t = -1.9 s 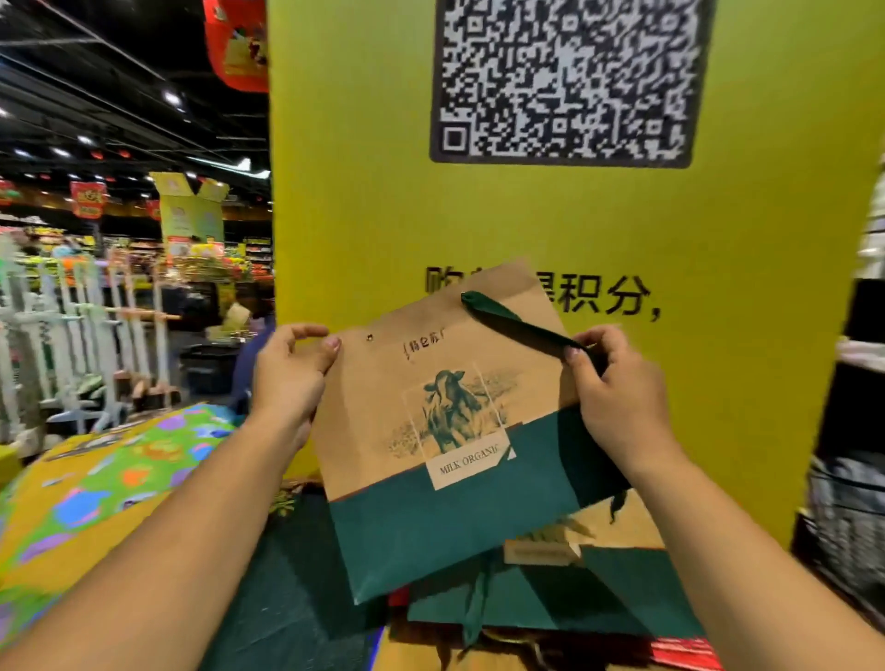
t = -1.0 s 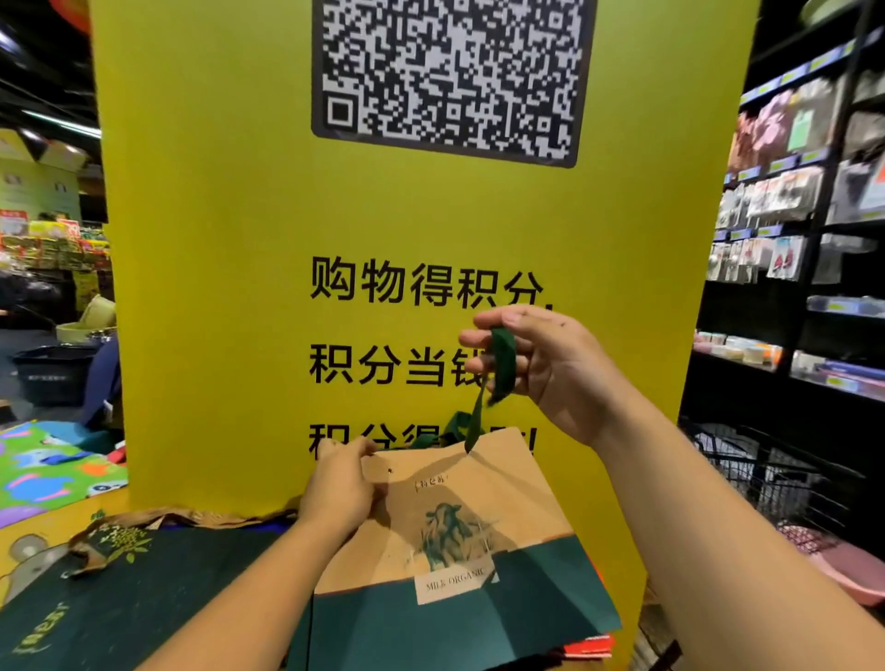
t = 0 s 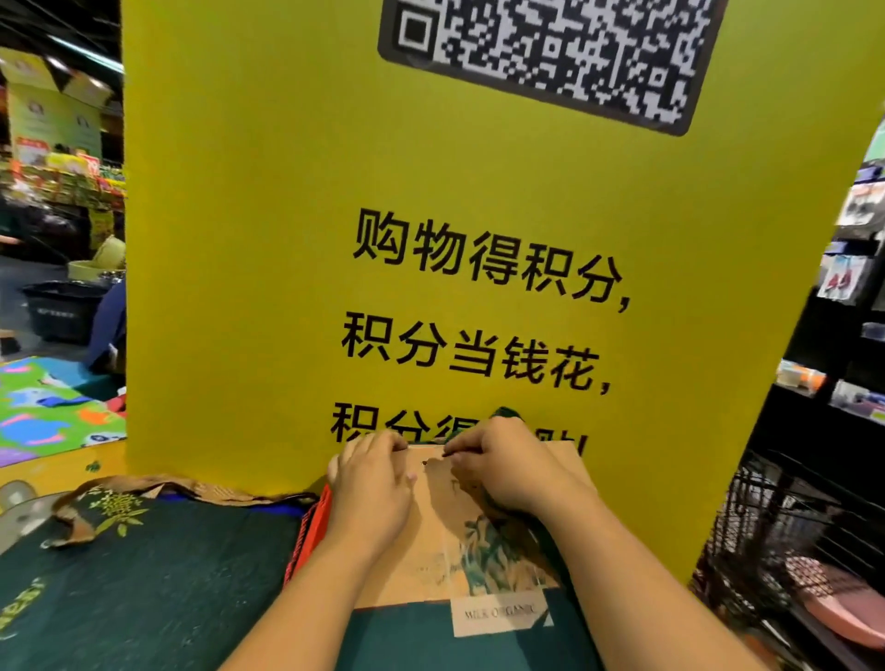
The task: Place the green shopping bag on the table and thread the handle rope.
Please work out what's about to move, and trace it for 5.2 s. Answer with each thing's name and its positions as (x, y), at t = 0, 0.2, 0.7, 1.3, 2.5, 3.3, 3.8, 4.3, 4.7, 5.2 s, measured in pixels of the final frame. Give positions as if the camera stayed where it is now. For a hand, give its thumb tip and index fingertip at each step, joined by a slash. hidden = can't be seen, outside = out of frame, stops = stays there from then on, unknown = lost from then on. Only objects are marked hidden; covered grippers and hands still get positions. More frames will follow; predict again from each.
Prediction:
tan and green paper bag: (463, 567) (472, 576) (485, 583) (480, 584) (479, 589) (481, 588) (480, 578) (478, 584) (486, 595) (481, 597)
green ribbon handle: (532, 533) (491, 538) (519, 483) (444, 480) (450, 509) (479, 524) (514, 440) (442, 469) (428, 499) (520, 561)
left hand: (414, 461)/(405, 437) (410, 459)/(404, 441) (412, 461)/(410, 446) (423, 466)/(411, 452) (424, 480)/(412, 477) (419, 472)/(407, 473) (417, 469)/(404, 469) (415, 469)/(401, 456) stops
right hand: (452, 450)/(440, 446) (431, 466)/(430, 461) (427, 469)/(420, 467) (451, 446)/(434, 445) (441, 465)/(431, 460) (556, 393)/(545, 392) (643, 407)/(638, 397) (446, 463)/(446, 460) (417, 537)/(447, 539) (538, 598)/(601, 638)

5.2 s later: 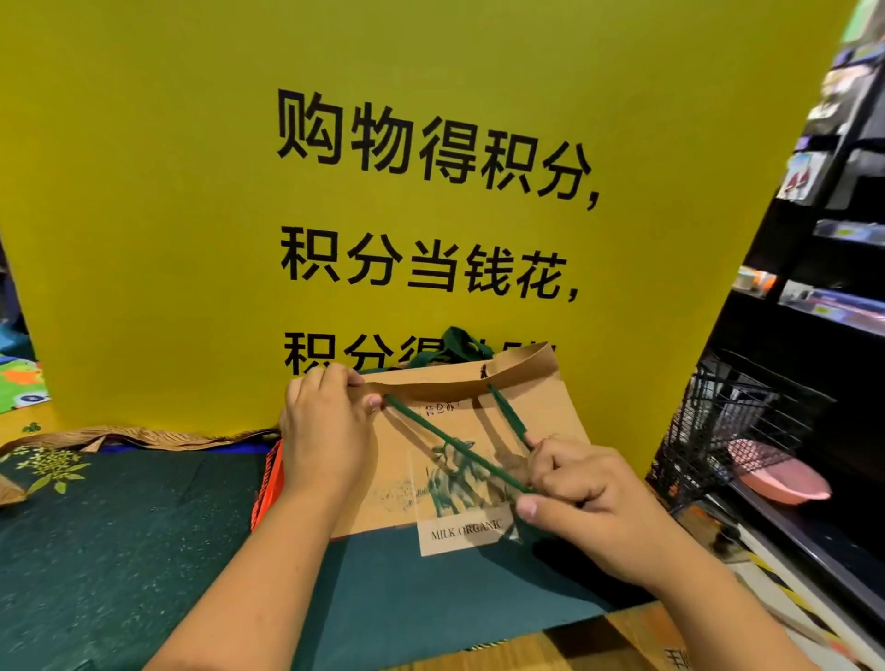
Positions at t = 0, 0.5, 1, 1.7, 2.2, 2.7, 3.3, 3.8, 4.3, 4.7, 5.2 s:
tan and green paper bag: (456, 505) (452, 516) (450, 512) (502, 491) (486, 464) (415, 378) (410, 528) (419, 530) (426, 539) (423, 542) (406, 540)
green ribbon handle: (491, 468) (494, 506) (494, 506) (494, 506) (494, 506) hidden hidden hidden hidden hidden hidden
green ribbon handle: hidden hidden hidden hidden (502, 409) (500, 201) (426, 436) (471, 397) (446, 445) (418, 434) (328, 427)
left hand: (378, 390)/(359, 383) (379, 394)/(363, 375) (398, 418)/(384, 437) (484, 448)/(447, 373) (659, 236)/(592, 260) (243, 168)/(252, 128) (346, 427)/(323, 371) (357, 380)/(381, 397) (407, 390)/(414, 350) (453, 421)/(460, 420) (459, 403)/(454, 413)
right hand: (510, 500)/(573, 528) (486, 451)/(513, 394) (525, 438)/(553, 411) (595, 343)/(603, 358) (573, 278)/(542, 266) (508, 276)/(530, 204) (480, 422)/(483, 431) (550, 414)/(555, 433) (505, 417)/(507, 413) (490, 413)/(486, 410) (476, 408)/(470, 394)

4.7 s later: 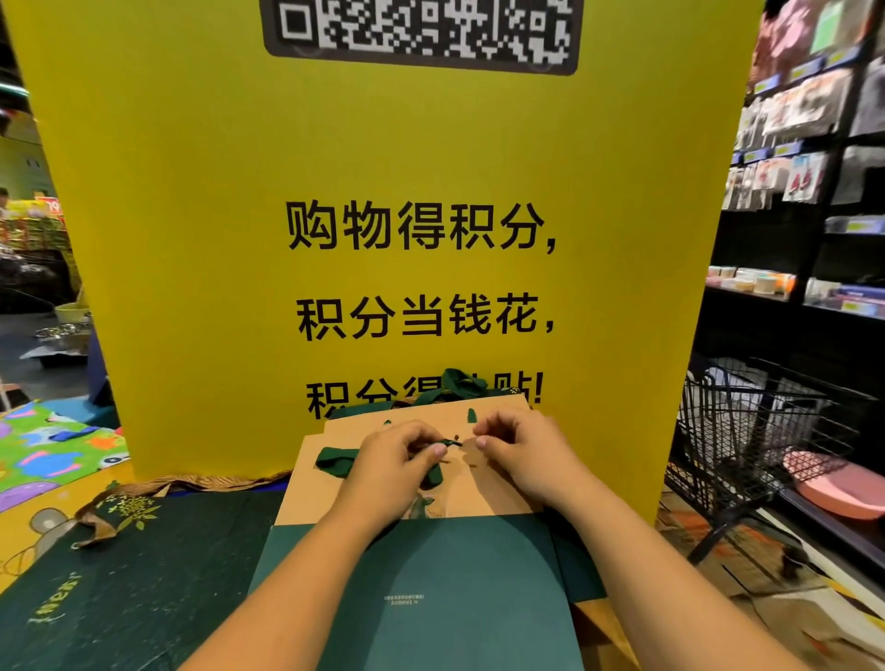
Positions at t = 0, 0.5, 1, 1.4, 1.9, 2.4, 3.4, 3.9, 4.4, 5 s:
tan and green paper bag: (422, 551) (413, 553) (417, 567) (420, 566) (422, 564) (430, 555) (430, 547) (425, 548) (423, 537) (446, 526)
green ribbon handle: (415, 459) (342, 458) (347, 469) (346, 469) (346, 470) (338, 474) (522, 387) (510, 369) (428, 426) (452, 424)
left hand: (443, 445)/(447, 444) (450, 431)/(447, 439) (449, 459)/(445, 456) (445, 457)/(441, 452) (454, 452)/(446, 451) (450, 464)/(441, 454) (456, 458)/(440, 440) (440, 448)/(439, 439) (378, 410)/(390, 419) (441, 461)/(421, 447)
right hand: (475, 436)/(470, 434) (466, 434)/(463, 422) (469, 442)/(464, 427) (470, 442)/(466, 429) (472, 447)/(467, 435) (464, 437)/(456, 431) (597, 334)/(591, 335) (524, 366)/(547, 298) (479, 437)/(494, 413) (490, 417)/(498, 416)

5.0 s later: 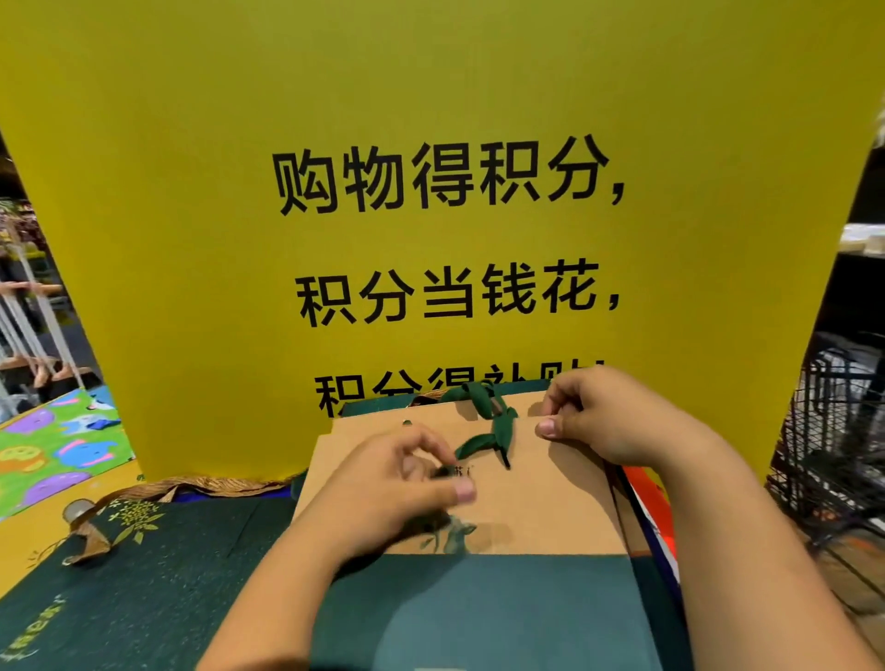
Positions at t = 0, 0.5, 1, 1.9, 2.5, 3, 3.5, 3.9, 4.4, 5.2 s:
tan and green paper bag: (477, 567) (487, 542) (485, 528) (466, 548) (453, 546) (477, 517) (483, 527) (480, 526) (479, 527) (425, 526)
dark green speckled bag: (138, 588) (138, 588) (138, 588) (138, 588) (138, 588) (138, 588) (138, 588) (138, 588) (138, 588) (171, 647)
green ribbon handle: (481, 440) (469, 444) (384, 422) (442, 427) stops
left hand: (468, 487)/(443, 463) (431, 441)/(429, 460) (311, 406)/(315, 422) (410, 462)/(395, 425) (396, 470)/(382, 436) (420, 438)/(391, 396) (462, 486)/(440, 420) (461, 487)/(439, 419) (426, 464)/(434, 431) outside
right hand: (534, 422)/(545, 421) (550, 386)/(546, 377) (562, 368)/(561, 370) outside/(468, 515) (496, 564)/(492, 519) (506, 441)/(521, 389) (499, 471)/(528, 405) (499, 474)/(528, 407) (492, 464)/(521, 398) outside/(108, 641)

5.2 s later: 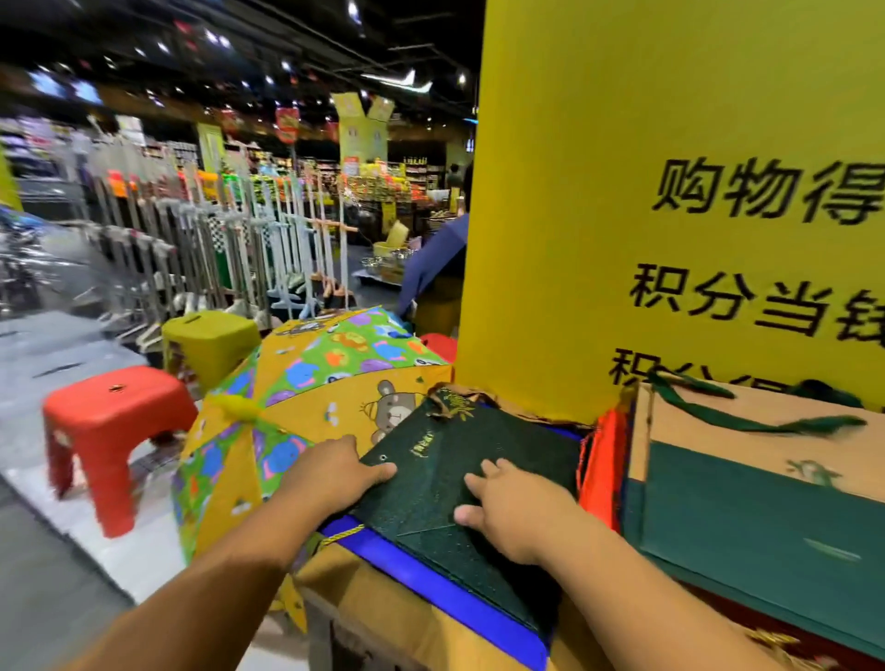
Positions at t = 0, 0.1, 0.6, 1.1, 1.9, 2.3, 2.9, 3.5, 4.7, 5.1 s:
dark green speckled bag: (463, 498) (467, 496) (476, 491) (469, 463) (633, 424) (794, 564) (803, 585) (781, 564) (770, 554) (763, 573)
gold ribbon handle: (445, 401) (445, 401) (445, 401) (445, 401) (445, 401) (445, 401) (647, 401) outside (808, 527) (802, 527)
left hand: (397, 471)/(361, 460) (397, 479)/(369, 476) (413, 442)/(414, 415) (405, 403)/(400, 402) (547, 230)/(543, 228) (735, 401)/(739, 377) (763, 445)/(741, 403) (728, 426)/(704, 387) (710, 417)/(707, 392) (709, 416)/(718, 397)
right hand: (458, 511)/(471, 470) (443, 523)/(459, 473) (453, 513)/(467, 463) (463, 485)/(483, 437) (877, 245)/outside outside outside outside (736, 411)/(716, 404) (754, 424)/(762, 438)

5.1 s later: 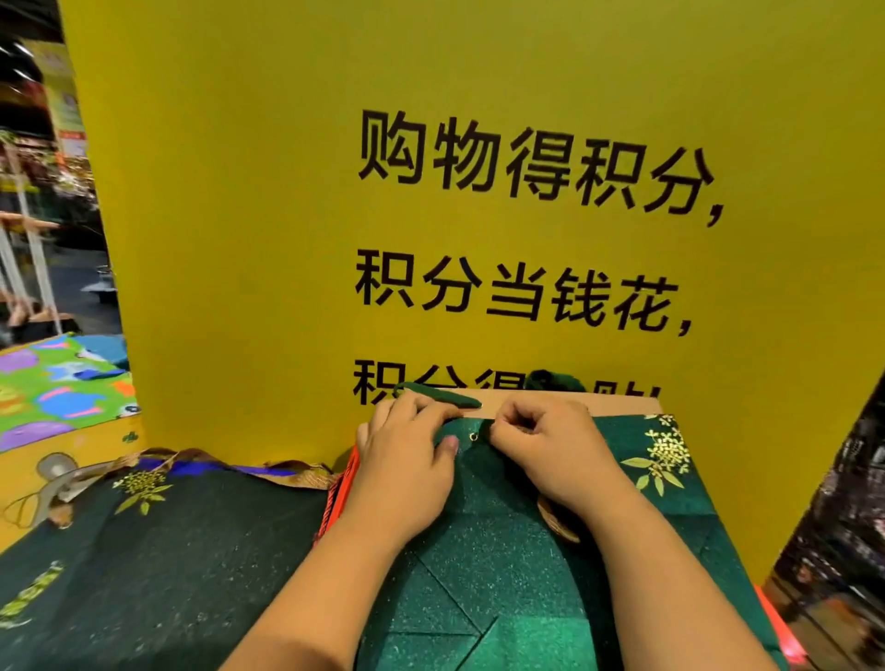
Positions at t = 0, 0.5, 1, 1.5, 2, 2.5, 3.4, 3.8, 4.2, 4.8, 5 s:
gold ribbon handle: (553, 519) (559, 520) (561, 525) (560, 522) (555, 522) (537, 494) (527, 520) (506, 485) (569, 373) (539, 407) (551, 379)
left hand: (454, 428)/(462, 403) (458, 427)/(461, 401) (458, 428)/(461, 402) (457, 428)/(461, 401) (457, 429)/(461, 401) (482, 444)/(458, 424) (478, 454)/(453, 457) (473, 451)/(454, 453) (453, 436)/(448, 429) (454, 436)/(449, 408) (453, 436)/(450, 411)
right hand: (495, 430)/(503, 446) (490, 430)/(495, 446) (486, 434)/(492, 449) (493, 435)/(499, 452) (474, 433)/(481, 441) (505, 392)/(500, 411) (472, 440)/(465, 435) (493, 416)/(484, 414) (682, 308)/(677, 305) (598, 345)/(627, 322) (477, 432)/(498, 436)

